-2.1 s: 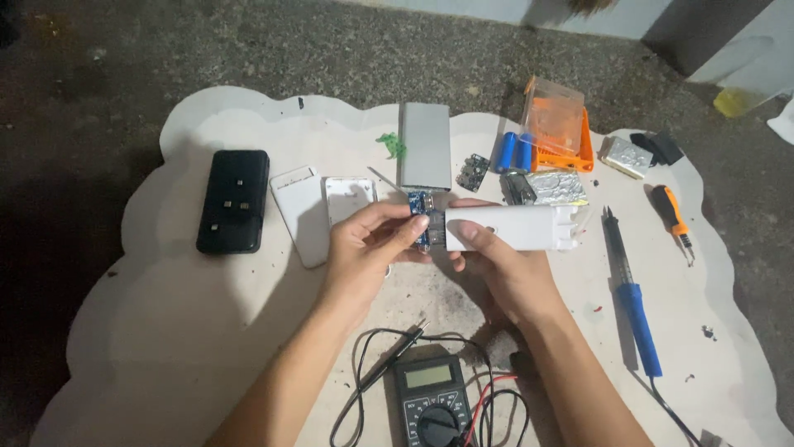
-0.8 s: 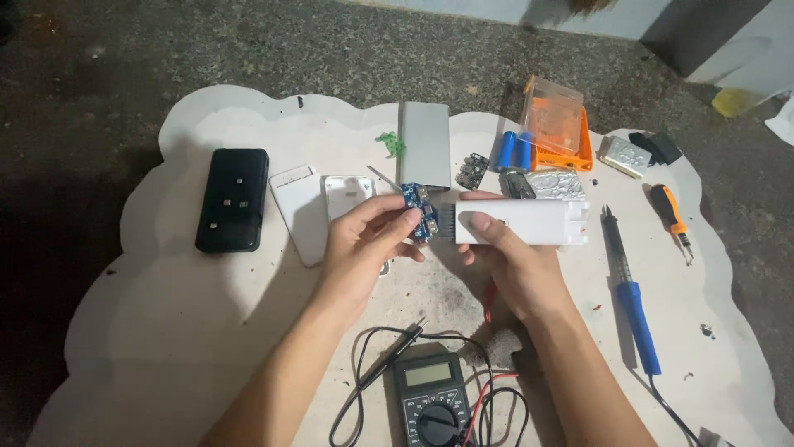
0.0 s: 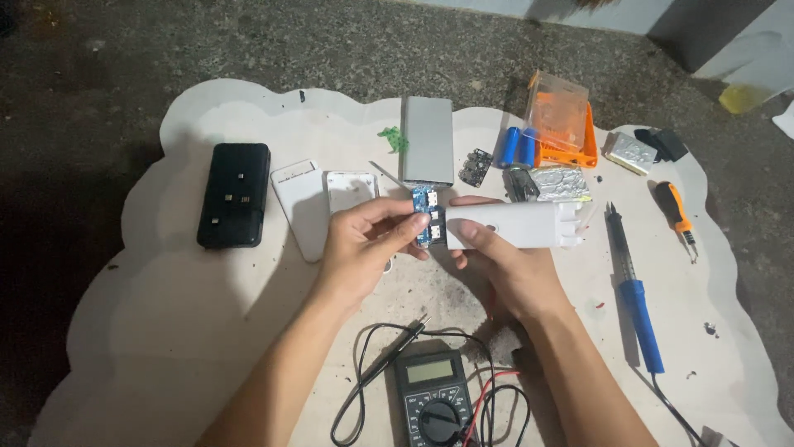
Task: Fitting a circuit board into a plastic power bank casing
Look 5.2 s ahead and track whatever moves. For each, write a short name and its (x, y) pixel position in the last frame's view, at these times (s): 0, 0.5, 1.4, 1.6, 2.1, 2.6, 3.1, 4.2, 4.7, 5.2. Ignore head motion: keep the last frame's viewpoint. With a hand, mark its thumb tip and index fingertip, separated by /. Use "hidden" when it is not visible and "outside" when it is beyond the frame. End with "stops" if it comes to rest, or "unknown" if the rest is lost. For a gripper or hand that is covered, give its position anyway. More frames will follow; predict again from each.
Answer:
small blue circuit board: (426, 217) (426, 215) (425, 220) (424, 221) (421, 213) (422, 213) (424, 222) (419, 212) (426, 221) (436, 231)
white rectangular brush with dark bristles: (509, 226) (514, 225) (508, 228) (506, 228) (513, 225) (513, 224) (505, 229) (522, 217) (512, 221) (523, 218)
left hand: (424, 219)/(422, 209) (424, 218)/(422, 209) (421, 220)/(421, 211) (421, 220)/(420, 210) (419, 211)/(422, 205) (420, 211)/(419, 204) (424, 226)/(422, 217) (420, 222)/(419, 197) (433, 236)/(429, 208) (443, 248)/(437, 214)
right hand: (459, 225)/(454, 202) (469, 223)/(464, 195) (455, 232)/(452, 202) (453, 234)/(453, 203) (464, 226)/(459, 193) (465, 223)/(460, 191) (453, 235)/(453, 202) (485, 212)/(466, 189) (464, 211)/(460, 209) (477, 212)/(471, 206)

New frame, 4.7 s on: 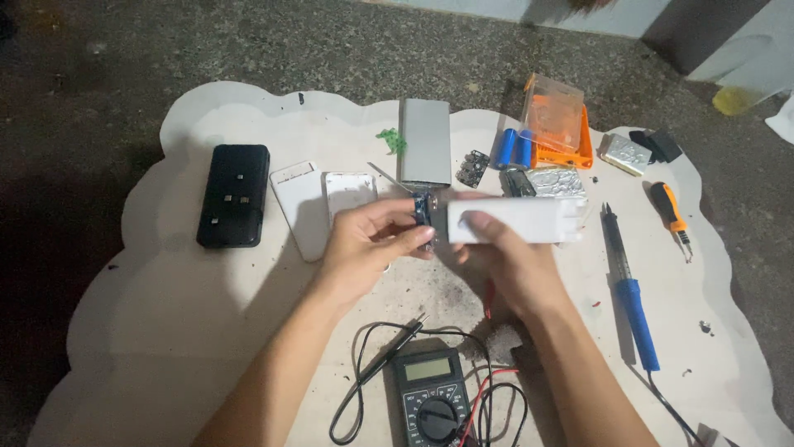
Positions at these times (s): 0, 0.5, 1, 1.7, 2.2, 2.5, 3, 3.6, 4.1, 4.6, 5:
white rectangular brush with dark bristles: (510, 220) (520, 216) (519, 218) (518, 226) (538, 214) (491, 231) (526, 219) (485, 233) (489, 232) (492, 228) (520, 213)
left hand: (431, 234)/(427, 207) (442, 246)/(435, 213) (425, 231)/(427, 202) (434, 233)/(430, 200) (441, 236)/(432, 200) (423, 231)/(416, 205) (424, 216)/(423, 202) (414, 220)/(419, 192) (421, 238)/(427, 200) (412, 224)/(413, 191) (419, 227)/(416, 198)
right hand: (462, 210)/(458, 208) (475, 210)/(469, 205) (476, 212)/(477, 186) (467, 215)/(466, 198) (484, 195)/(488, 194) (447, 237)/(456, 230) (470, 203)/(477, 197) (439, 248)/(455, 223) (440, 233)/(447, 219) (443, 242)/(466, 214) (468, 212)/(483, 215)

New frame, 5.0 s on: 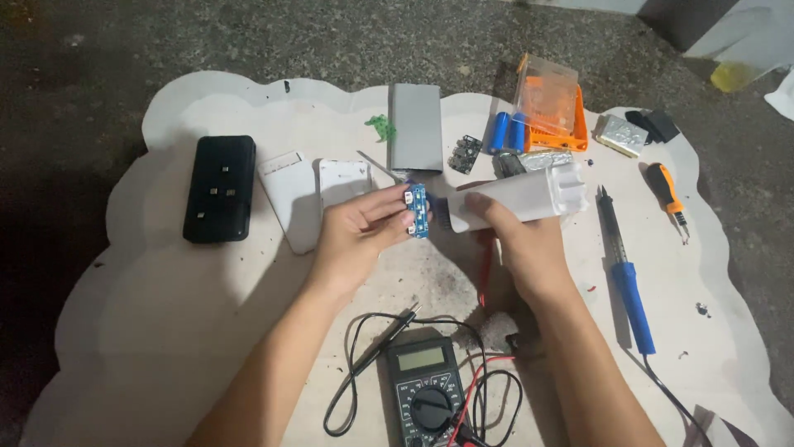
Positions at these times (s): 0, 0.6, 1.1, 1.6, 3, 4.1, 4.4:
small blue circuit board: (417, 211) (424, 216) (413, 226) (411, 219) (409, 227) (417, 218) (418, 223)
white rectangular brush with dark bristles: (512, 199) (512, 199) (484, 215) (473, 227) (503, 217) (522, 202) (505, 211)
left hand: (410, 216)/(407, 186) (418, 221)/(412, 192) (412, 205)/(424, 193) (413, 202)/(423, 190) (415, 205)/(419, 196) (424, 212)/(416, 193) (420, 218)/(412, 198)
right hand: (460, 198)/(476, 201) (466, 192)/(479, 191) (420, 220)/(444, 206) (424, 246)/(427, 223) (454, 214)/(454, 192) (475, 191)/(469, 189) (454, 199)/(456, 198)

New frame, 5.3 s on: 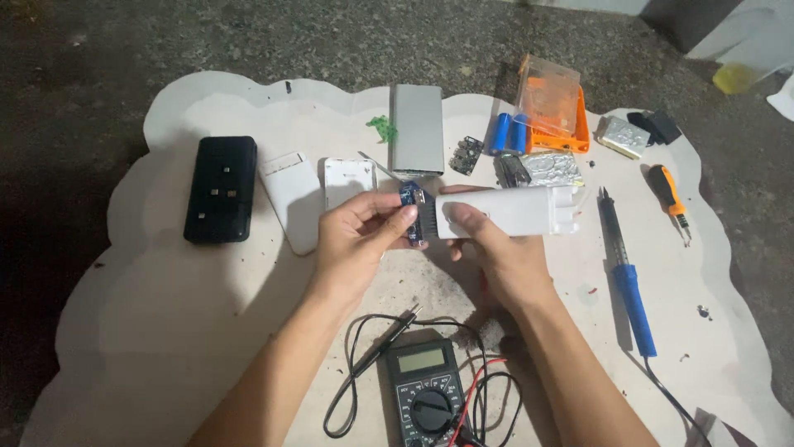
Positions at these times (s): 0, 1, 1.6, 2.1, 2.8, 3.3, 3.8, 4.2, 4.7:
white rectangular brush with dark bristles: (501, 212) (535, 198) (518, 200) (495, 209) (500, 205) (508, 202) (529, 199) (510, 202) (515, 202)
left hand: (418, 207)/(411, 198) (411, 202)/(405, 192) (424, 210)/(411, 197) (422, 212)/(411, 202) (406, 200)/(401, 188) (415, 205)/(404, 194) (423, 215)/(414, 201) (432, 222)/(419, 205) (422, 209)/(413, 196)
right hand: (450, 209)/(452, 202) (491, 176)/(490, 173) (471, 187)/(467, 182) (447, 204)/(438, 199) (451, 204)/(441, 198) (462, 195)/(457, 191) (485, 184)/(478, 180) (465, 196)/(461, 194) (471, 194)/(465, 190)

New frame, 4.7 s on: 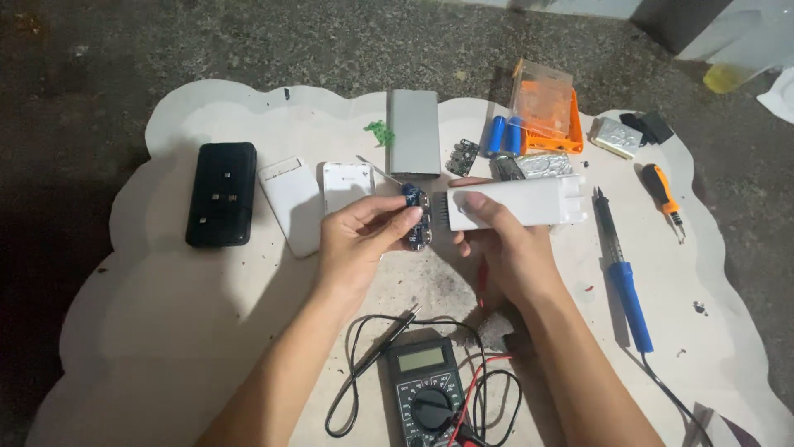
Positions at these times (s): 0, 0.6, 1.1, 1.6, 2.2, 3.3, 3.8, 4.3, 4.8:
white rectangular brush with dark bristles: (511, 204) (497, 212) (501, 211) (506, 208) (507, 208) (504, 207) (503, 207) (505, 207) (494, 212)
right hand: (467, 197)/(462, 193) (446, 207)/(445, 203) (450, 206)/(451, 200) (449, 202)/(460, 205) (456, 208)/(453, 198) (457, 199)/(450, 201) (456, 204)/(448, 198) (462, 204)/(455, 200) (446, 208)/(438, 201)

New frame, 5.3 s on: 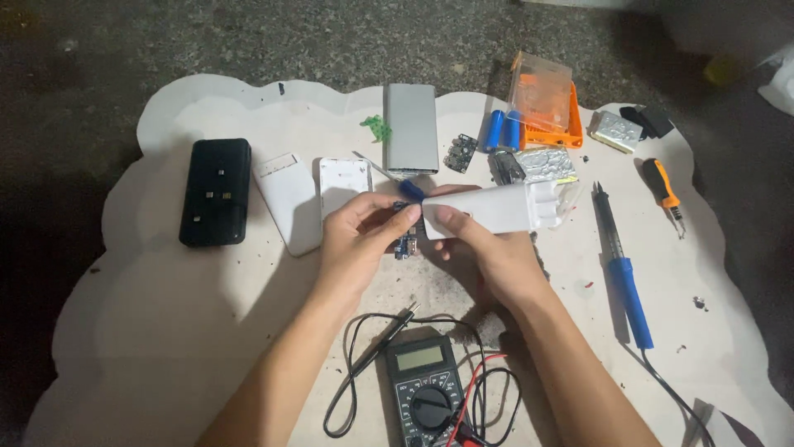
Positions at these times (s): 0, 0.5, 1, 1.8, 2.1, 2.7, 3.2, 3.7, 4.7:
small blue circuit board: (406, 230) (414, 220) (411, 216) (394, 208) (398, 208) (393, 206) (399, 209) stops
white rectangular brush with dark bristles: (488, 210) (494, 203) (495, 201) (504, 200) (510, 203) (500, 204) (486, 210) (484, 212) (490, 209)
left hand: (417, 208)/(405, 199) (412, 209)/(408, 197) (408, 204)/(404, 191) (389, 193)/(383, 181) (391, 197)/(387, 186) (389, 192)/(382, 183) (399, 199)/(390, 190) (403, 200)/(392, 193) (410, 203)/(402, 190)
right hand: (433, 209)/(435, 204) (436, 193)/(460, 194) (429, 194)/(459, 189) (447, 183)/(461, 184) (450, 185)/(461, 186) (433, 193)/(448, 183) (428, 204)/(445, 197) (424, 204)/(435, 202) (437, 199)/(442, 194)

